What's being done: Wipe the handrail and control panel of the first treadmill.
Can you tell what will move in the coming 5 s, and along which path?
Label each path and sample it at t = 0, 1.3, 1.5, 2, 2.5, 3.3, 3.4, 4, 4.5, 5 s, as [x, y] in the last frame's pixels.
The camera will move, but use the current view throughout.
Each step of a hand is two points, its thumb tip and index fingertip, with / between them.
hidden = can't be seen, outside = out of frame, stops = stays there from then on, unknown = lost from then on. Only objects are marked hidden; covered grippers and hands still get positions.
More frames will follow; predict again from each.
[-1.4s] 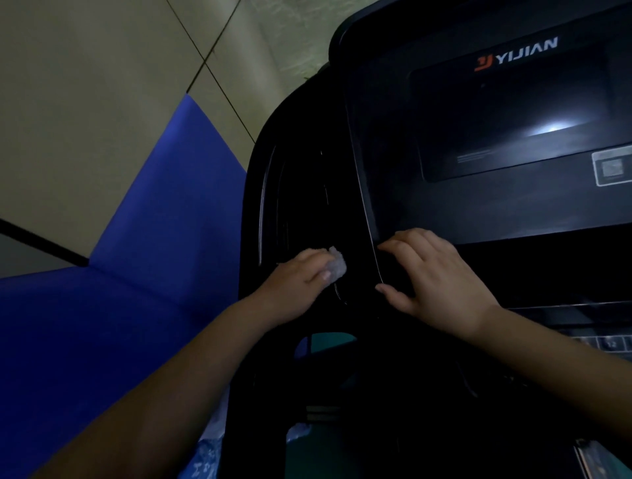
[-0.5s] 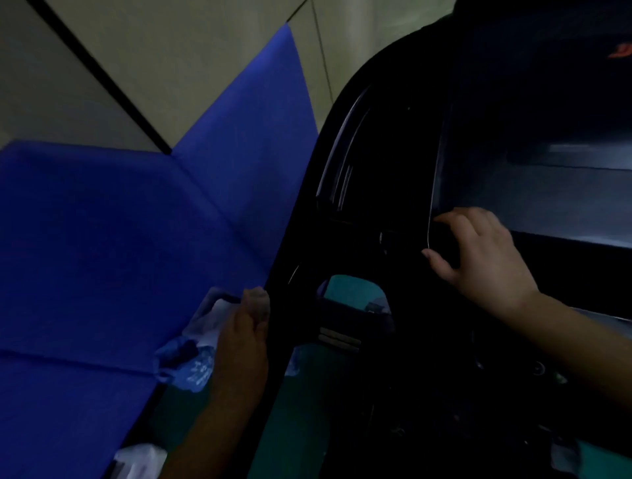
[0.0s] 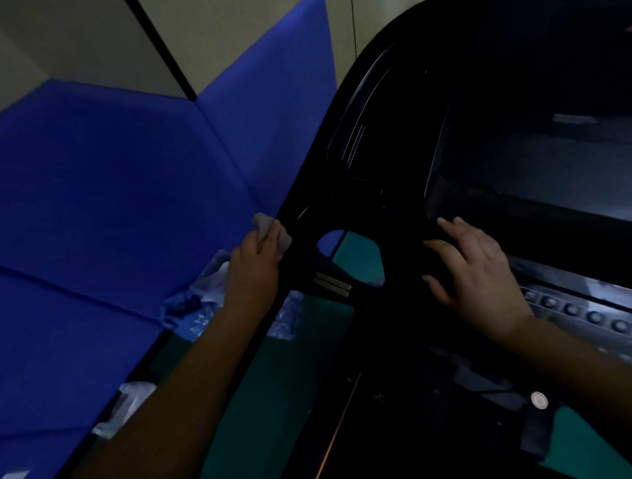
small grey cleaning cloth: [273, 234] [352, 293] [330, 303] [338, 313] [173, 400] [221, 343] [211, 350] [223, 345] [172, 393] [225, 419]
left hand: [270, 254]/[270, 226] [370, 313]/[352, 284] [350, 316]/[329, 289] [341, 337]/[336, 302] [180, 424]/[170, 385] [222, 351]/[209, 312] [213, 367]/[206, 324] [217, 354]/[206, 316] [171, 414]/[160, 374] [165, 440]/[178, 417]
right hand: [428, 280]/[432, 243] [435, 286]/[436, 251] [432, 282]/[436, 250] [433, 285]/[437, 250] [394, 338]/[384, 299] [384, 341]/[379, 291] [386, 341]/[380, 292] [389, 340]/[381, 294] [304, 379]/[296, 364] [229, 430]/[247, 403]

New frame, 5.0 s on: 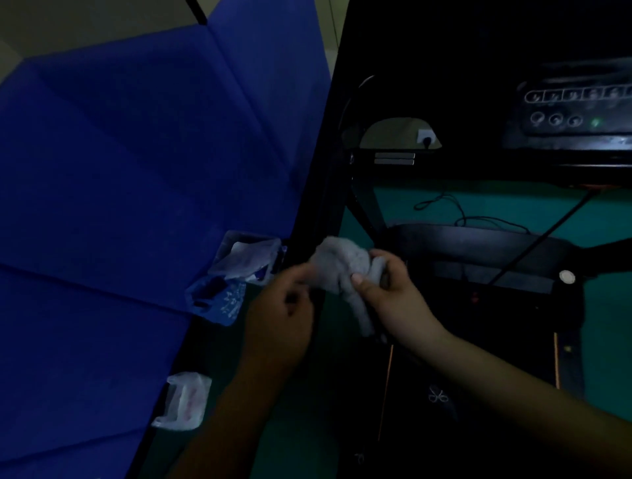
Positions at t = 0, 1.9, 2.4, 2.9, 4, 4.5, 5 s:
small grey cleaning cloth: [348, 271] [356, 191] [356, 197] [364, 219] [355, 205] [356, 194] [362, 217]
left hand: [306, 289]/[316, 259] [317, 253]/[301, 217] [317, 256]/[303, 218] [319, 256]/[303, 217] [317, 258]/[302, 221] [318, 258]/[303, 220] [321, 259]/[307, 220]
right hand: [357, 274]/[362, 254] [356, 194]/[361, 195] [354, 191]/[359, 200] [365, 214]/[371, 218] [352, 208]/[358, 204] [348, 202]/[355, 196] [359, 221]/[359, 220]

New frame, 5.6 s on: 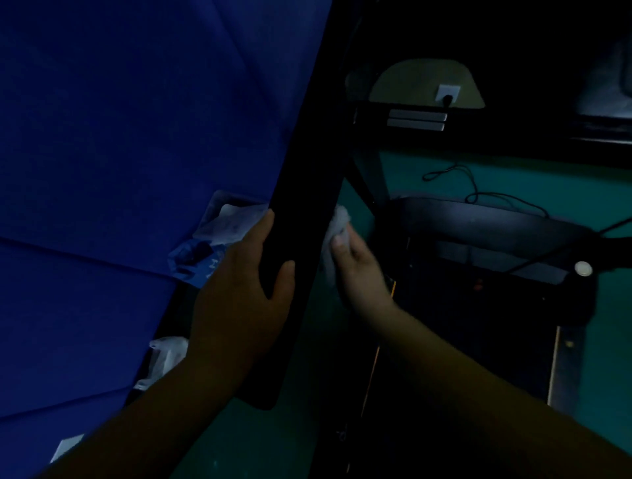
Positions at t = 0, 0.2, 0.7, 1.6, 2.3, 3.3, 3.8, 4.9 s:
small grey cleaning cloth: [336, 239] [313, 307] [304, 344] [313, 314] [197, 221] [230, 324] [254, 272] [254, 261]
left hand: [295, 258]/[276, 205] [294, 261]/[274, 207] [293, 258]/[269, 207] [287, 259]/[265, 208] [185, 218]/[194, 195] [228, 343]/[235, 298] [256, 280]/[252, 244] [257, 273]/[257, 242]
right hand: [333, 237]/[328, 221] [306, 307]/[293, 301] [296, 330]/[284, 334] [312, 304]/[310, 288] [216, 251]/[198, 222] [264, 305]/[272, 278] [247, 290]/[272, 264] [253, 269]/[279, 237]

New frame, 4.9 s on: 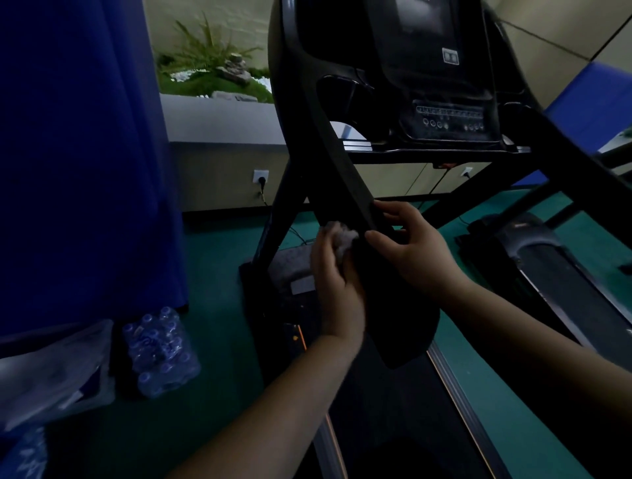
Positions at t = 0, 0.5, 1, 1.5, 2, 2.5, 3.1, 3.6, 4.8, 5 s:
small grey cleaning cloth: [342, 242] [342, 232] [316, 161] [296, 108] [295, 93] [295, 171] [307, 183] [346, 243] [408, 311] [368, 365]
left hand: [352, 248]/[339, 224] [345, 234]/[340, 220] [312, 165]/[307, 150] [293, 115]/[291, 100] [291, 101]/[289, 84] [296, 176]/[297, 163] [305, 185]/[303, 172] [350, 258]/[343, 228] [393, 324]/[422, 304] [358, 373]/[386, 348]
right hand: [366, 232]/[374, 200] [366, 231]/[372, 202] [346, 211]/[356, 176] [335, 191]/[342, 155] [335, 193]/[336, 151] [335, 192]/[343, 155] [342, 189]/[351, 163] [396, 263]/[399, 235] [427, 340]/[440, 314] [432, 380]/[440, 356]

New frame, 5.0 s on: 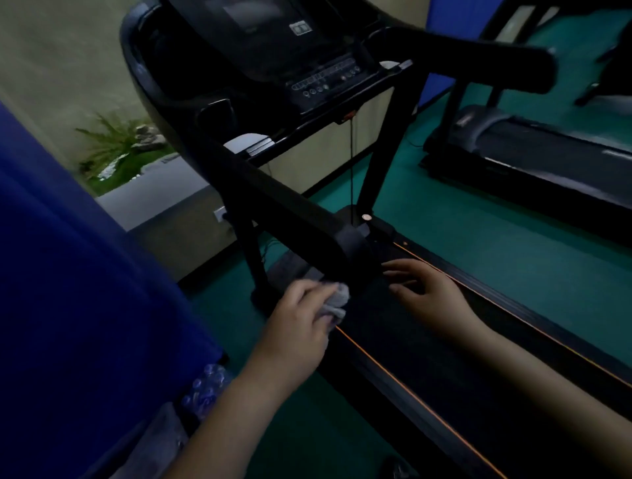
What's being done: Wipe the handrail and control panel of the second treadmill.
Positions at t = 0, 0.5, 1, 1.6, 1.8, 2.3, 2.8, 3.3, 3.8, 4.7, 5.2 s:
small grey cleaning cloth: [332, 302] [384, 419] outside outside outside outside outside outside outside outside outside
left hand: [327, 312]/[339, 283] [399, 428]/[405, 397] outside outside outside outside outside outside outside outside outside
right hand: [388, 286]/[380, 266] outside/[536, 468] outside outside outside outside outside outside outside outside outside

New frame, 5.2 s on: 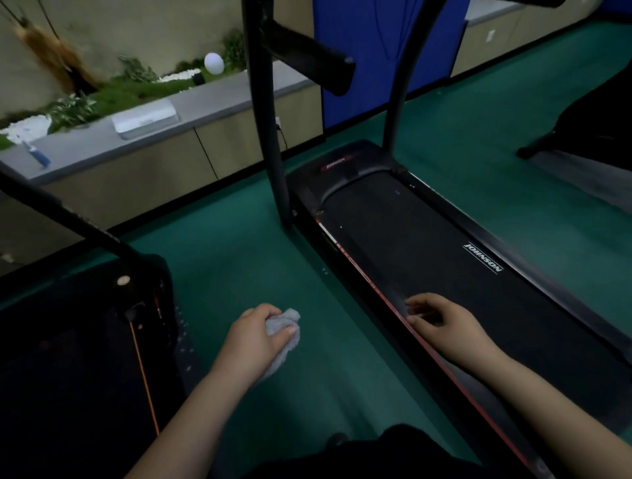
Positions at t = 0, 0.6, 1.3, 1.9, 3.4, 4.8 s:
small grey cleaning cloth: [281, 334] [296, 198] [282, 23] [302, 32] [285, 25] [298, 63]
left hand: [292, 326]/[284, 316] [302, 192]/[295, 188] [280, 13]/[283, 3] [302, 18]/[312, 23] [284, 11]/[295, 19] [303, 67]/[291, 58]
right hand: [406, 321]/[404, 308] [374, 169]/[371, 157] [337, 68]/[348, 57] [338, 63]/[349, 58] [312, 39]/[325, 42] [319, 46]/[318, 42]

